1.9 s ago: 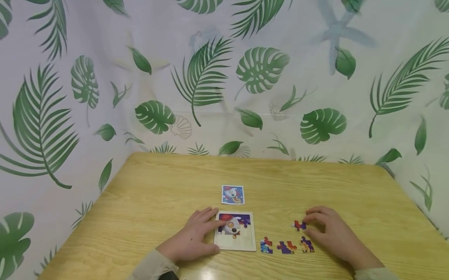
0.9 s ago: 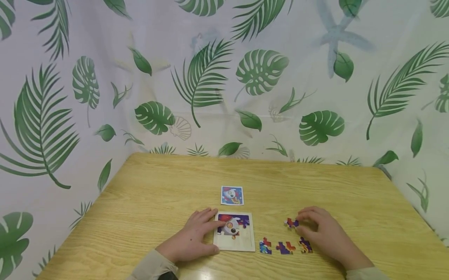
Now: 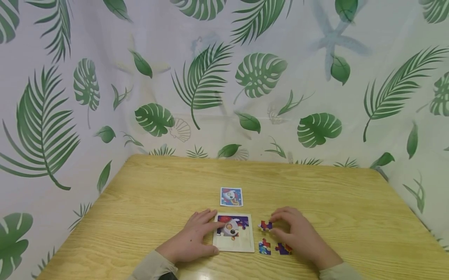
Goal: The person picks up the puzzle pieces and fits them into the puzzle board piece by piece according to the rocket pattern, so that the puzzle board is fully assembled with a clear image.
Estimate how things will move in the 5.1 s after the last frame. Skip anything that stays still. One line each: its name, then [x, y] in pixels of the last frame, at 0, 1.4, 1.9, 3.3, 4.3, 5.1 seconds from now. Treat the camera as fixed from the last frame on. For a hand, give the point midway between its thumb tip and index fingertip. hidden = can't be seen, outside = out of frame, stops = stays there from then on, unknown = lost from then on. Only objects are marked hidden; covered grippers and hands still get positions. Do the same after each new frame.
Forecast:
purple, red and white puzzle piece: [265, 226] [244, 229] stops
light blue and red puzzle piece: [265, 247] [265, 247] hidden [264, 247] [250, 242] [223, 239]
right hand: [272, 219] [251, 224] [249, 225] [266, 239] [255, 233] [232, 230]

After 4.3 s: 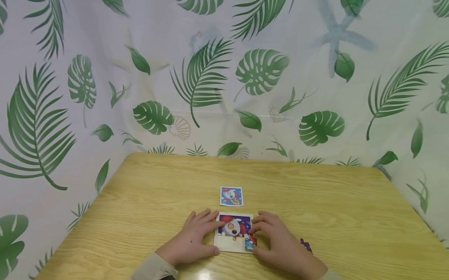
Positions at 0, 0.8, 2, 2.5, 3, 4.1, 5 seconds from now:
light blue and red puzzle piece: [250, 243] [223, 239] stops
right hand: [256, 234] [232, 231] [232, 230] [250, 220] [282, 221] [289, 238] [287, 239]

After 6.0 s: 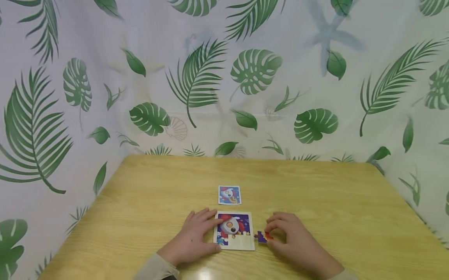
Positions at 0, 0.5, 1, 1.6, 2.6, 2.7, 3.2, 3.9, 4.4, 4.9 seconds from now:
purple and orange-red puzzle piece: [263, 237] [240, 240] [234, 240] stops
purple and yellow puzzle piece: [302, 242] [302, 242] [302, 242] [302, 242] [302, 242] [302, 242] [302, 242] [302, 242] [300, 241] [278, 241]
left hand: [231, 225] [231, 225] [233, 232] [231, 239] [233, 230] stops
right hand: [270, 231] [249, 233] [244, 232] [243, 232] [250, 226] [257, 223] [285, 222] [304, 233] [302, 234] [282, 234]

